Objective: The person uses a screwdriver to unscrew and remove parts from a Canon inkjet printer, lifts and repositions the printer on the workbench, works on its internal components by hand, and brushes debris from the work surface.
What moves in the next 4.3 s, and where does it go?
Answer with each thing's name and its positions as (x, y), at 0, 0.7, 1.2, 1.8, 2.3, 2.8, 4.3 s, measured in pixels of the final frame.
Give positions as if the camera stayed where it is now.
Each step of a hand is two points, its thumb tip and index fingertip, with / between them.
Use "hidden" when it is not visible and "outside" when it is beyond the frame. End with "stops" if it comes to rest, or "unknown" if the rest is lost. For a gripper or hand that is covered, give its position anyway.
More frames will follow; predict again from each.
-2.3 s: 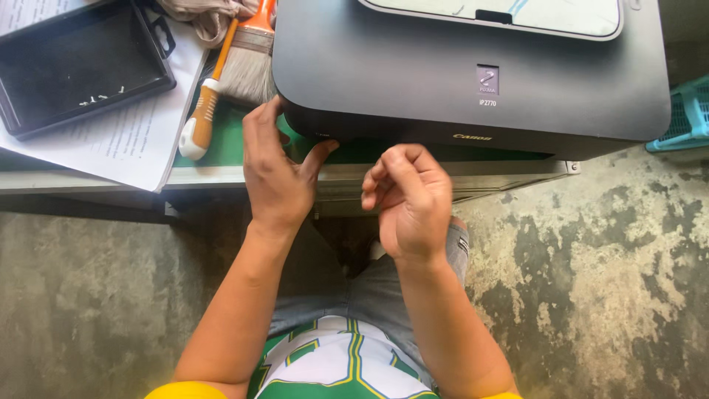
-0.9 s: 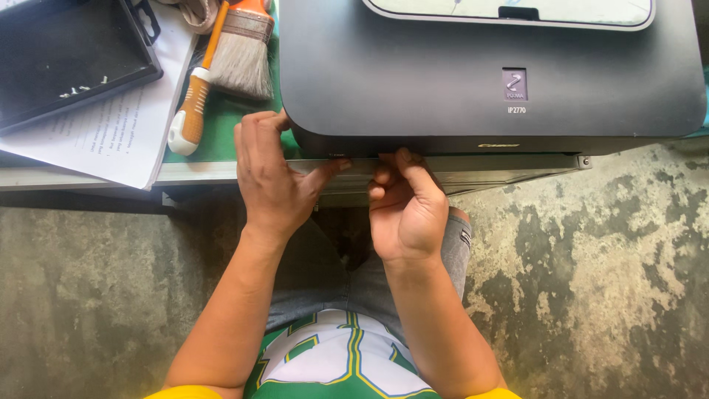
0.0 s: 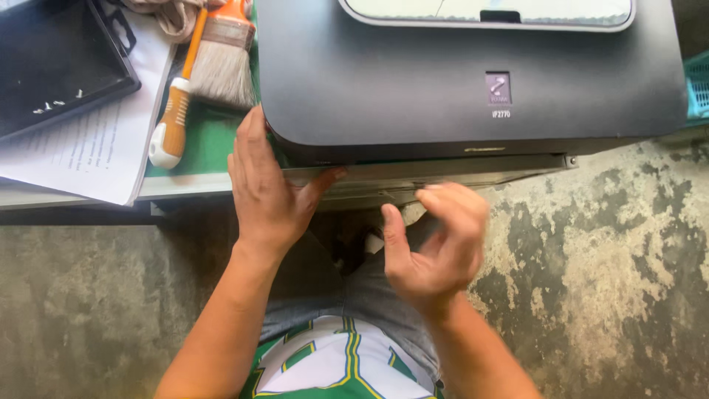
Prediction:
black Canon inkjet printer: (471, 69) (480, 63) (476, 65) (491, 51) (476, 65) (485, 59) (490, 62)
left hand: (347, 163)/(268, 89) (353, 163)/(261, 82) (350, 158)/(261, 80) (345, 155)/(265, 81) (343, 154)/(260, 85) (274, 146)/(240, 101) (334, 152)/(239, 98)
right hand: (393, 186)/(428, 163) (399, 132)/(389, 106) (395, 128)/(383, 103) (436, 119)/(421, 54) (388, 129)/(383, 92) (422, 131)/(415, 69) (382, 150)/(379, 140)

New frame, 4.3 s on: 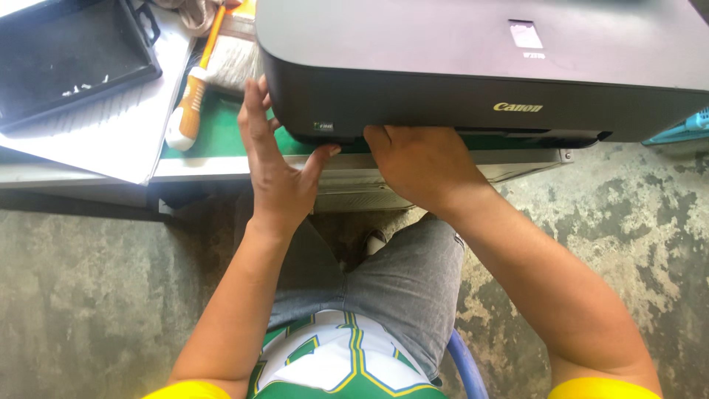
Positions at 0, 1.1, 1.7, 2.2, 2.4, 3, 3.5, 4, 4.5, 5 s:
black Canon inkjet printer: (482, 53) (468, 56) (451, 60) (468, 52) (446, 56) (419, 59) (421, 60) (439, 56) (426, 53) (420, 56)
left hand: (337, 143)/(249, 89) (355, 150)/(374, 121) (354, 141)/(364, 121) (346, 137)/(362, 114) (319, 117)/(336, 96) (473, 186)/(465, 173) (473, 178)/(469, 158) (399, 142)/(390, 118) (389, 111)/(392, 112) (387, 114)/(389, 113)
right hand: (382, 141)/(379, 131) (371, 139)/(369, 121) (456, 145)/(468, 119) (511, 136)/(506, 131) (479, 148)/(476, 142) (468, 160)/(473, 139) (475, 158)/(483, 139) (479, 160)/(484, 137) (514, 191)/(522, 188) (580, 158)/(561, 150)

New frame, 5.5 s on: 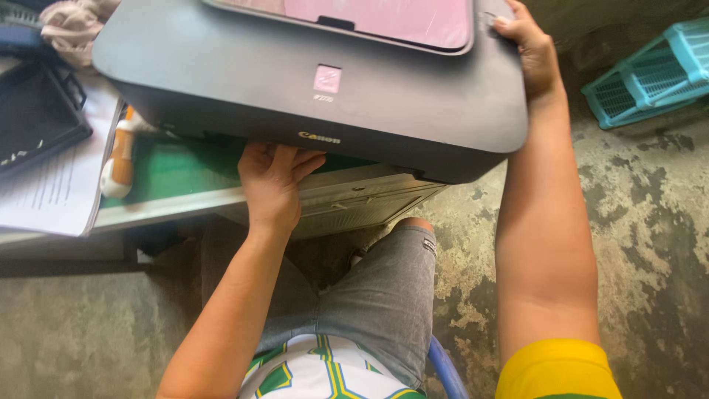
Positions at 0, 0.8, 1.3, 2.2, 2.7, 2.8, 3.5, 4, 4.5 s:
black Canon inkjet printer: (316, 72) (385, 85) (341, 93) (326, 82) (325, 86) (327, 87) (322, 91) (318, 91) (304, 93)
left hand: (291, 132)/(298, 134) (266, 47)/(288, 47) (208, 24)/(234, 24) (189, 50)/(230, 50) (194, 79)/(225, 64) (203, 83)/(221, 61) (199, 84)/(220, 64) (179, 176)/(185, 148) (285, 201)/(300, 198)
right hand: (507, 23)/outside (507, 175)/(512, 140) (367, 236)/(372, 213) (312, 224)/(312, 201) (312, 226)/(308, 199) (315, 228)/(309, 199) (373, 217)/(349, 194) (364, 236)/(342, 196) (349, 242)/(329, 196)

